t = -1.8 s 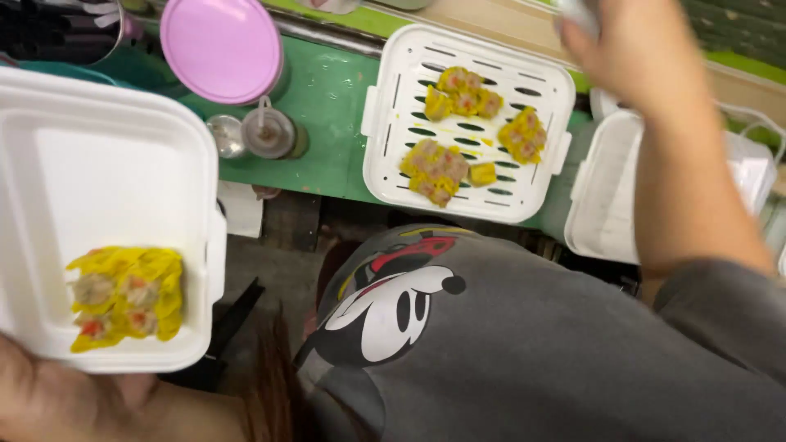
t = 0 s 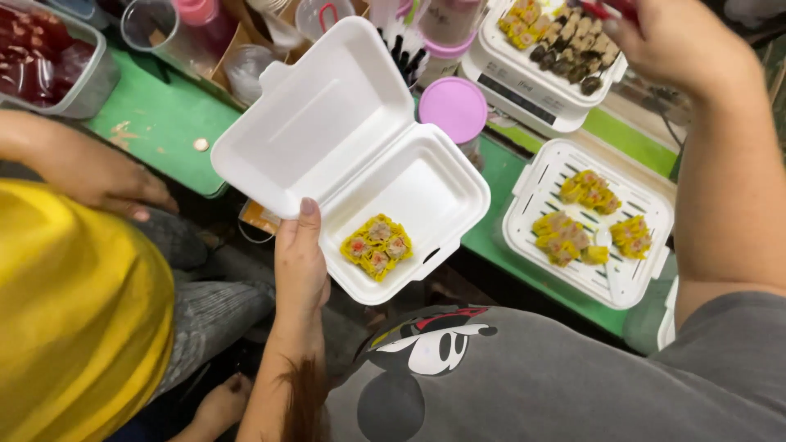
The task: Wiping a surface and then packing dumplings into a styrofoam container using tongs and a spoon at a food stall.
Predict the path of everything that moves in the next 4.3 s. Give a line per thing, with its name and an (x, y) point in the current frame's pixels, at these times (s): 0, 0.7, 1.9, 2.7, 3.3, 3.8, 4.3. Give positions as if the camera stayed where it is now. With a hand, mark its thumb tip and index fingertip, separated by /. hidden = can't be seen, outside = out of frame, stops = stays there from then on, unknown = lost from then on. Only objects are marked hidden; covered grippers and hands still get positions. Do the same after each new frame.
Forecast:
white styrofoam clamshell container: (354, 166) (455, 72) (506, 13) (534, 9) (536, 69) (519, 125) (486, 163)
red-handled metal tongs: (599, 9) (568, 16) (570, 8) (652, 2) (642, 97) hidden hidden
square cluster of four yellow dumplings: (376, 247) (487, 150) (524, 87) (540, 75) (518, 145) (498, 207) (468, 241)
cluster of four yellow dumplings: (531, 17) (531, 17) (541, 7) (591, 6) (566, 123) (554, 183) (522, 216)
left hand: (307, 200)/(319, 175) (436, 95)/(427, 97) (484, 26)/(463, 29) (505, 15)/(493, 18) (480, 70)/(485, 58) (449, 134)/(461, 130) (418, 173)/(437, 171)
right hand: (606, 26)/(614, 9) (598, 18)/(593, 22) (592, 19)/(580, 15) (689, 11)/(664, 0) (681, 93)/(638, 66) unknown

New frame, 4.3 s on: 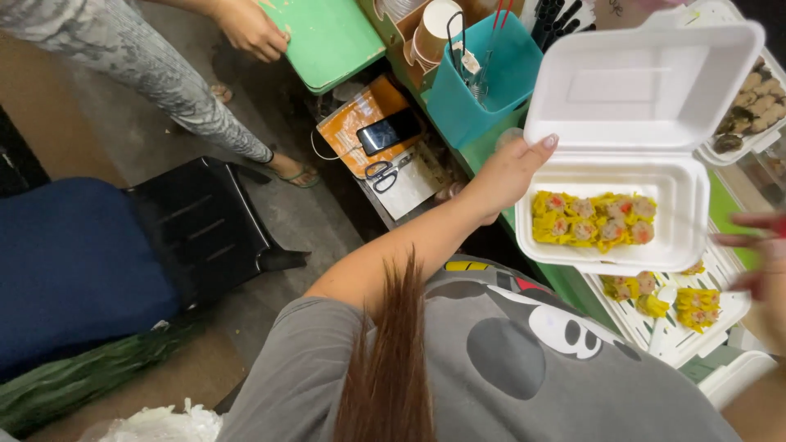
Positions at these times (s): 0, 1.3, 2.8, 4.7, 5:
white styrofoam clamshell container: (629, 150) (676, 197) (658, 34) (764, 248) (710, 177)
red-handled metal tongs: hidden (754, 305) (686, 71) outside outside
square cluster of four yellow dumplings: (565, 220) (617, 243) (627, 108) (690, 295) (652, 246)
cluster of four yellow dumplings: (626, 221) (657, 259) (668, 109) (757, 312) (713, 246)
row of three yellow dumplings: hidden hidden (700, 35) (730, 266) (698, 206)
left hand: (554, 132)/(565, 141) (641, 181)/(633, 191) (619, 34)/(611, 48) (699, 220)/(702, 237) (648, 182)/(655, 182)

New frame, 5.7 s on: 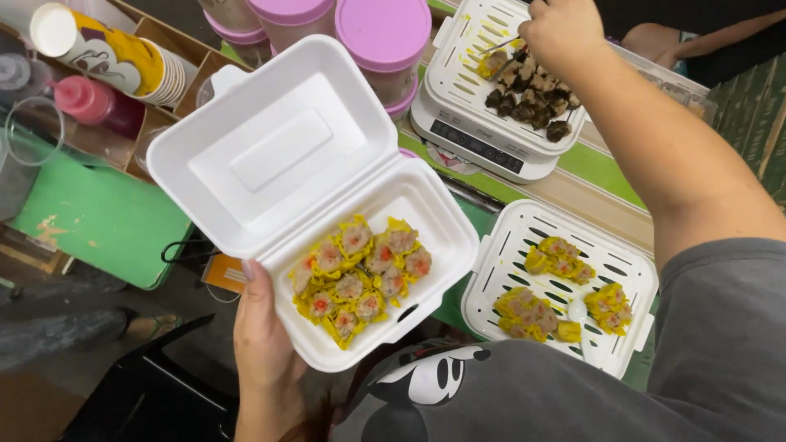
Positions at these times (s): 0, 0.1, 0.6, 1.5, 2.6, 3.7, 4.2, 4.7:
white styrofoam clamshell container: (319, 206) (320, 201) (343, 187) (478, 230) (491, 305) (457, 306) (448, 313) (453, 318)
red-handled metal tongs: (510, 43) (510, 45) (528, 62) (668, 312) (661, 313) (658, 333) stops
white plastic spoon: (582, 325) (582, 325) (582, 325) (582, 325) (582, 325) (584, 317) (573, 291) (557, 291)
square cluster of four yellow dumplings: (341, 307) (342, 301) (360, 283) (470, 316) (485, 380) (457, 377) (453, 377) (458, 385)
cluster of four yellow dumplings: (398, 258) (397, 254) (415, 241) (525, 293) (535, 351) (507, 345) (499, 348) (505, 352)
row of three yellow dumplings: (329, 255) (329, 250) (351, 235) (473, 268) (484, 336) (457, 333) (449, 337) (455, 343)
single yellow dumpling: (493, 64) (493, 64) (483, 62) (587, 285) (542, 278) stops
left hand: (250, 259)/(291, 206) (252, 252)/(290, 202) (281, 232)/(312, 193) (429, 263)/(442, 215) (446, 355)/(454, 293) (406, 341)/(430, 302) (403, 354)/(417, 302) (411, 360)/(420, 307)
right hand: (544, 43)/(530, 36) (547, 45)/(532, 41) (556, 60)/(537, 56) (681, 294)/(669, 296) (642, 318)/(661, 294) (626, 332)/(613, 322) (621, 312)/(597, 295) (594, 301)/(587, 300)

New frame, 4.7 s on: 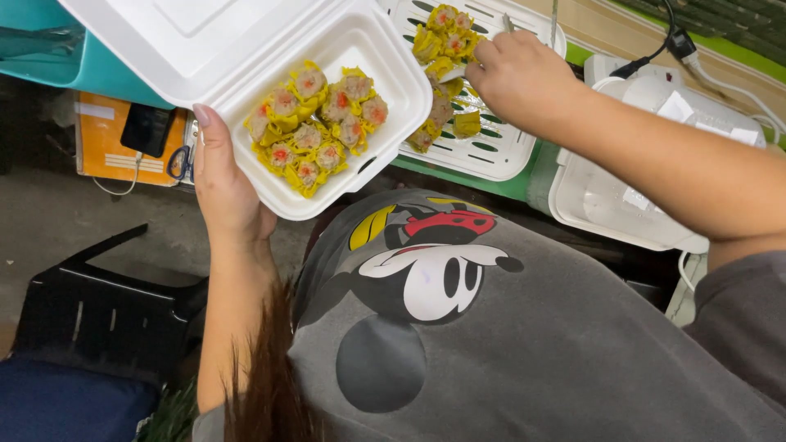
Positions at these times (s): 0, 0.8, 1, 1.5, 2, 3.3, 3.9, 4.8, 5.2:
white styrofoam clamshell container: (268, 64) (248, 70) (258, 73) (272, 69) (294, 49) (383, 46) (401, 58) (368, 62) (379, 62)
white plastic spoon: (457, 74) (470, 62) (462, 72) (510, 90) (506, 119) (524, 66) (487, 87) (514, 49) (495, 121)
square cluster of four yellow dumplings: (303, 158) (299, 171) (304, 172) (316, 168) (327, 153) (379, 138) (396, 142) (369, 156) (380, 155)
cluster of four yellow dumplings: (354, 108) (346, 117) (351, 117) (363, 119) (379, 111) (433, 115) (447, 119) (422, 125) (433, 124)
row of three yellow dumplings: (284, 103) (273, 116) (278, 117) (293, 116) (313, 100) (381, 89) (398, 96) (357, 110) (368, 108)
single yellow dumpling: hidden (458, 89) (457, 91) (470, 97) (470, 97) (448, 61) (443, 75) (409, 78) (424, 75)
left hand: (199, 111)/(230, 64) (187, 134)/(216, 78) (193, 133)/(224, 79) (213, 128)/(238, 75) (222, 96)/(264, 60) (315, 70)/(350, 54) (331, 75)/(348, 69) (285, 94)/(338, 68) (293, 94)/(344, 67)
right hand: (499, 77)/(491, 78) (530, 39)/(489, 44) (523, 54)/(482, 57) (549, 89)/(531, 76) (501, 122)/(502, 109) (567, 76)/(567, 62) (508, 102)/(510, 80) (562, 67)/(552, 58) (527, 142)/(530, 132)

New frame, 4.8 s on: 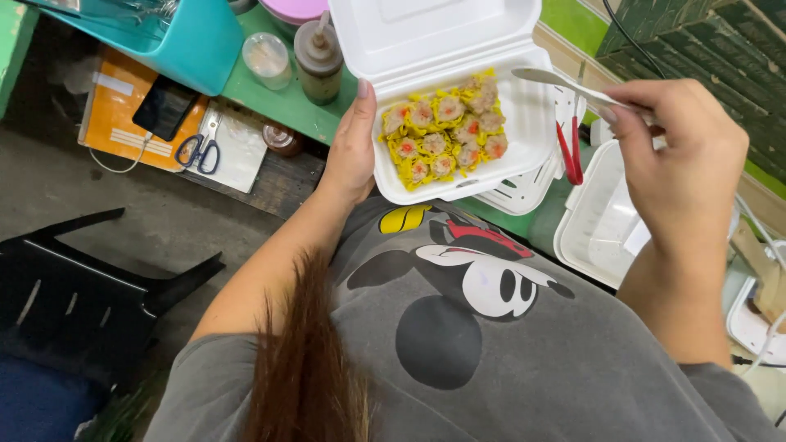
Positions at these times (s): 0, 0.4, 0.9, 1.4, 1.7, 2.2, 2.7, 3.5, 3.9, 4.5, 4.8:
white styrofoam clamshell container: (442, 74) (452, 75) (448, 67) (463, 74) (455, 79) (418, 104) (347, 121) (294, 47) (291, 39) (282, 39) (286, 47)
white plastic spoon: (567, 86) (540, 146) (555, 132) (541, 164) (556, 145) (613, 143) (571, 162) (491, 153) (478, 138) (491, 148) (486, 129)
square cluster of four yellow dumplings: (424, 158) (434, 159) (436, 154) (450, 155) (442, 162) (414, 185) (367, 204) (309, 146) (305, 142) (300, 141) (308, 152)
cluster of four yellow dumplings: (479, 138) (489, 138) (487, 131) (501, 130) (490, 138) (457, 161) (401, 164) (362, 114) (360, 110) (352, 108) (363, 118)
row of three yellow dumplings: (421, 114) (432, 115) (429, 111) (445, 112) (437, 121) (405, 149) (348, 166) (290, 98) (287, 92) (277, 93) (287, 104)
single yellow dumpling: (479, 93) (492, 93) (487, 87) (498, 87) (488, 98) (450, 122) (374, 125) (345, 65) (346, 60) (336, 58) (345, 69)
left hand: (365, 87)/(408, 76) (374, 88)/(413, 75) (376, 89)/(408, 72) (396, 93)/(418, 77) (388, 100)/(418, 88) (365, 137)/(395, 108) (309, 174)/(315, 117) (222, 76)/(262, 38) (217, 68)/(263, 35) (203, 72)/(249, 34) (214, 85)/(258, 44)
right hand: (614, 106)/(609, 97) (572, 166)/(577, 158) (567, 156)/(571, 147) (541, 180)/(550, 168) (565, 172)/(571, 157) (625, 174)/(625, 165) (575, 184)/(578, 174) (506, 173)/(508, 175) (518, 162)/(508, 171) (507, 155)/(506, 157) (508, 138)/(516, 155)

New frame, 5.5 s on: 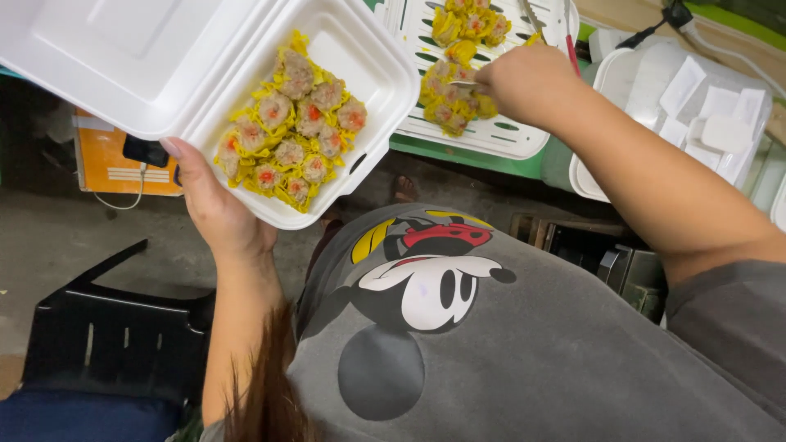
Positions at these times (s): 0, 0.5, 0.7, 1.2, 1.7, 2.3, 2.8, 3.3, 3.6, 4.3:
white styrofoam clamshell container: (224, 76) (216, 104) (220, 114) (250, 99) (325, 73) (324, 54) (343, 57) (383, 55) (394, 58) (394, 65)
white plastic spoon: (467, 85) (452, 90) (456, 99) (476, 87) (492, 152) (489, 143) (507, 130) (508, 114) (540, 111) (511, 117)
square cluster of four yellow dumplings: (290, 172) (287, 187) (289, 195) (311, 189) (353, 164) (346, 149) (364, 148) (401, 145) (413, 148) (412, 154)
cluster of four yellow dumplings: (329, 117) (323, 131) (324, 140) (348, 135) (395, 125) (386, 112) (406, 111) (442, 105) (455, 110) (451, 114)
row of three yellow dumplings: (250, 133) (246, 153) (249, 162) (275, 150) (332, 123) (327, 108) (352, 110) (384, 106) (394, 110) (393, 117)
single yellow dumpling: (293, 71) (284, 88) (286, 98) (315, 94) (379, 85) (373, 69) (393, 71) (428, 66) (438, 73) (435, 81)
clump of yellow pork dumplings: (452, 101) (454, 107) (461, 116) (473, 113) (473, 106) (471, 105) (494, 100) (479, 73) (496, 76) (477, 83)
left hand: (170, 147)/(200, 82) (166, 174)/(191, 109) (169, 183)/(193, 119) (201, 168)/(227, 107) (259, 119)/(303, 90) (256, 114)/(290, 92) (287, 120)/(309, 101) (324, 106)/(360, 83) (331, 110)/(371, 83) (337, 120)/(368, 93)
right hand: (516, 86)/(492, 93) (506, 81)/(472, 86) (502, 89)/(478, 94) (504, 89)/(497, 83) (502, 160)/(508, 151) (482, 143)/(489, 137) (507, 136)/(510, 126) (513, 131)/(515, 109) (552, 128)/(549, 106) (526, 132)/(519, 113)

